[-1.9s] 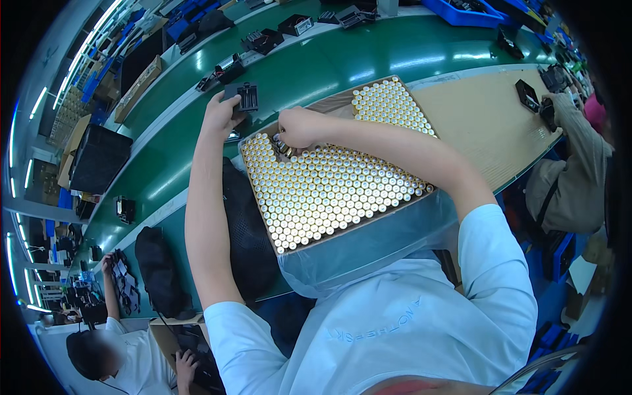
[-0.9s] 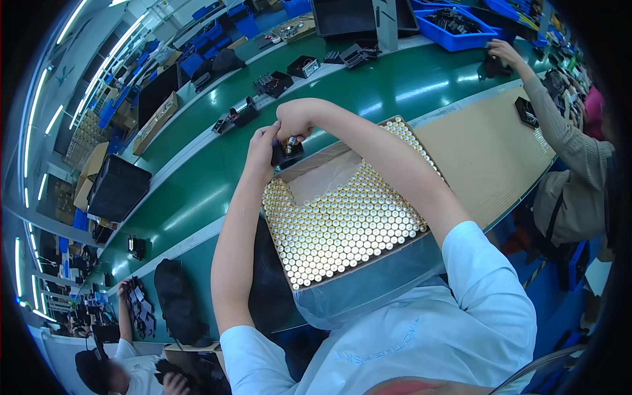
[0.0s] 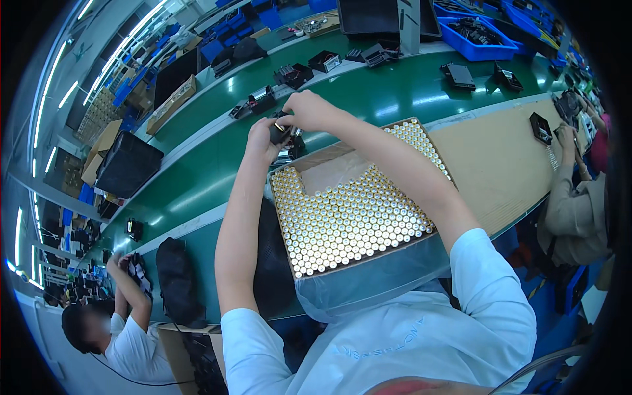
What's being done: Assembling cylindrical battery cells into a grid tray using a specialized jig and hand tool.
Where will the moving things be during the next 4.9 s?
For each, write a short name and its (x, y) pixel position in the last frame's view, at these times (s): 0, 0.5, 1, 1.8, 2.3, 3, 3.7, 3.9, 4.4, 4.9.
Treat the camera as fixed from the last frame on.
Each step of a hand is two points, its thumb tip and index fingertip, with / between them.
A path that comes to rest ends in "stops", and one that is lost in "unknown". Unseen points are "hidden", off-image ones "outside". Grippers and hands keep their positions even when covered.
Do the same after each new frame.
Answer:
black plastic device with battery compartment: (286, 144) (294, 136) (289, 136) (282, 139) (264, 164) (222, 169) stops
black plastic device with battery compartment: (458, 76) (458, 76) (458, 76) (458, 76) (458, 76) (458, 76) (458, 76) (458, 76) (377, 91) (368, 99)
handful of gold batteries: (281, 125) (292, 121) (289, 121) (280, 129) (257, 140) (220, 159) stops
left hand: (273, 120)/(267, 118) (295, 127)/(284, 114) (295, 130)/(280, 112) (266, 131)/(251, 118) (257, 127)/(241, 118) (269, 126)/(266, 116) (299, 122)/(294, 113) (328, 102)/(316, 93) (356, 107)/(348, 93) (338, 107)/(331, 92)
right hand: (283, 120)/(294, 119) (285, 108)/(303, 108) (294, 113)/(312, 125) (301, 94)/(302, 101) (283, 110)/(292, 121) (299, 166)/(315, 177) (305, 175)/(311, 183) (305, 178)/(312, 184) (298, 170)/(297, 175) (306, 176)/(307, 181)

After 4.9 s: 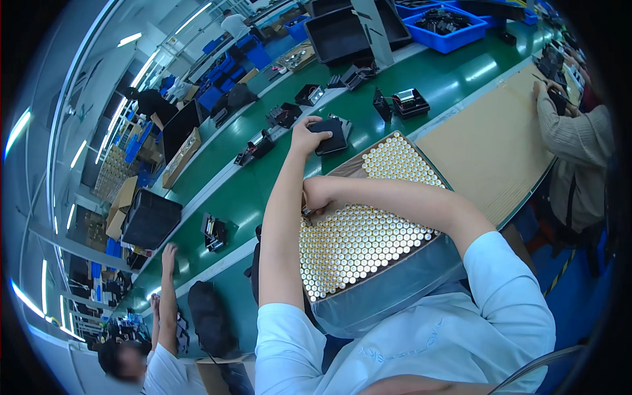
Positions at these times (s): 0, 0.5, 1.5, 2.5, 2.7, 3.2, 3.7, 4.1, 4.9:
black plastic device with battery compartment: (331, 135) (316, 159) (251, 177) (224, 203) (212, 215) (208, 217) (216, 210) (212, 231) (212, 231)
black plastic device with battery compartment: (407, 104) (407, 104) (407, 104) (407, 104) (407, 104) (407, 104) (407, 104) (407, 104) (268, 200)
handful of gold batteries: (307, 212) (315, 210) (273, 164) (244, 175) (233, 185) (227, 186) (237, 180) (206, 226) (206, 226)
left hand: (329, 136)/(321, 123) (312, 151)/(310, 140) (278, 154)/(281, 149) (274, 164)/(262, 158) (272, 167)/(255, 157) (269, 168)/(253, 160) (260, 170)/(244, 163) (264, 170)/(254, 158) (269, 181)/(267, 173)
right hand: (312, 207)/(314, 212) (318, 205)/(324, 210) (283, 154)/(295, 149) (277, 154)/(266, 147) (276, 158)/(270, 152) (259, 161)/(259, 157) (260, 160)/(263, 153) (288, 188)/(295, 188) (308, 210)/(315, 214)

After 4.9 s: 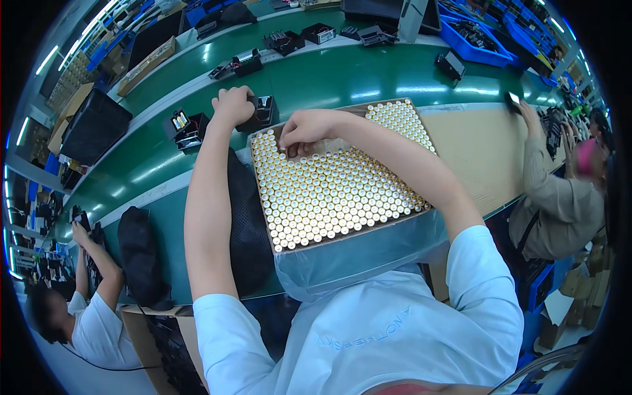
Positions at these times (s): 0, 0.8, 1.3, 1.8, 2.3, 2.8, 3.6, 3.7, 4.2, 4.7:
black plastic device with battery compartment: (259, 114) (251, 105) (256, 101) (261, 93) (277, 100) (271, 99) (250, 104) (244, 105) (239, 101) (234, 102)
handful of gold batteries: (285, 148) (284, 149) (287, 148) (292, 120) (278, 74) (278, 52) (280, 52) (280, 56) (288, 71) (291, 62)
left hand: (242, 104)/(242, 96) (235, 93)/(219, 85) (237, 89)/(223, 84) (259, 90)/(253, 79) (274, 85)/(281, 81) (275, 71)/(284, 75) (277, 78)/(276, 74) (276, 79)/(274, 75) (273, 84)/(265, 73) (270, 87)/(260, 72)
right hand: (284, 145)/(288, 152) (286, 157)/(285, 150) (294, 153)/(287, 150) (298, 117)/(289, 116) (282, 69)/(269, 66) (279, 58)/(271, 49) (280, 56)/(277, 50) (279, 52)/(278, 48) (276, 68)/(295, 69) (270, 53)/(289, 69)

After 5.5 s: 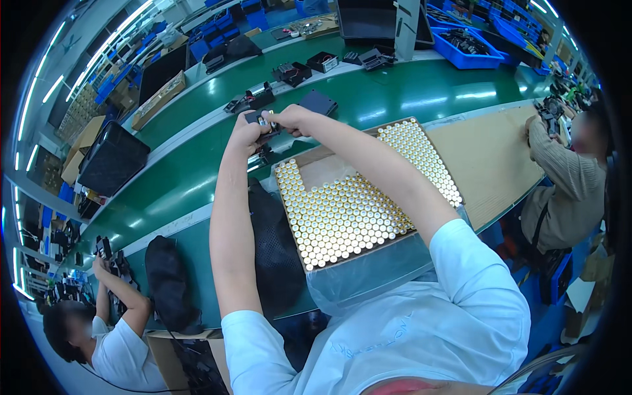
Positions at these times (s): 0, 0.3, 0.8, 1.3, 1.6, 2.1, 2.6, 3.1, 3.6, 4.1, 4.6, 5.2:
black plastic device with battery compartment: (261, 133) (256, 126) (237, 134) (190, 189) stops
black plastic device with battery compartment: (318, 104) (318, 104) (287, 116) (292, 129) (305, 140) (298, 144) (293, 145) (282, 145) (325, 129) (319, 124) (328, 119) (353, 115)
handful of gold batteries: hidden hidden hidden hidden hidden hidden (304, 170) (302, 147) (298, 119) (287, 120) (300, 105) (292, 113)
left hand: (267, 129)/(258, 113) (259, 131)/(254, 115) (244, 130)/(232, 127) (266, 127)/(255, 121) (285, 122)/(281, 112) (287, 124)/(275, 109) (276, 121)/(262, 110) (268, 116)/(261, 111) (285, 107)/(280, 106) (274, 113)/(271, 115) (283, 118)/(263, 113) (289, 119)/(274, 107)
right hand: (264, 115)/(279, 126) (258, 115)/(270, 129) (277, 123)/(293, 110) (301, 129)/(298, 105) (312, 113)/(313, 98) (292, 162)/(307, 173) (297, 165)/(306, 174) (303, 144)/(313, 151) (295, 121)/(310, 118) (293, 121)/(288, 115) (304, 113)/(296, 95) (294, 111)/(293, 99)

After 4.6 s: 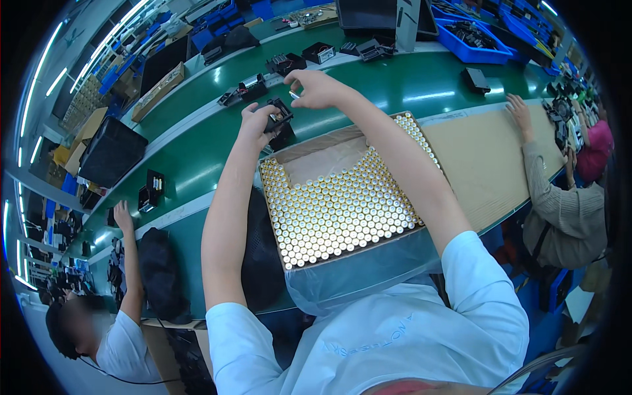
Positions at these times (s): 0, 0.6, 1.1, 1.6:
black plastic device with battery compartment: (279, 123) (285, 122) (279, 121) (259, 139)
handful of gold batteries: (293, 97) (285, 105) (280, 113) (251, 130)
left hand: (276, 111)/(258, 105) (282, 111)/(268, 99) (284, 113)/(271, 96) (243, 115)/(232, 104)
right hand: (298, 105)/(290, 86) (287, 104)/(287, 91) (287, 107)/(285, 99) (285, 117)/(280, 120)

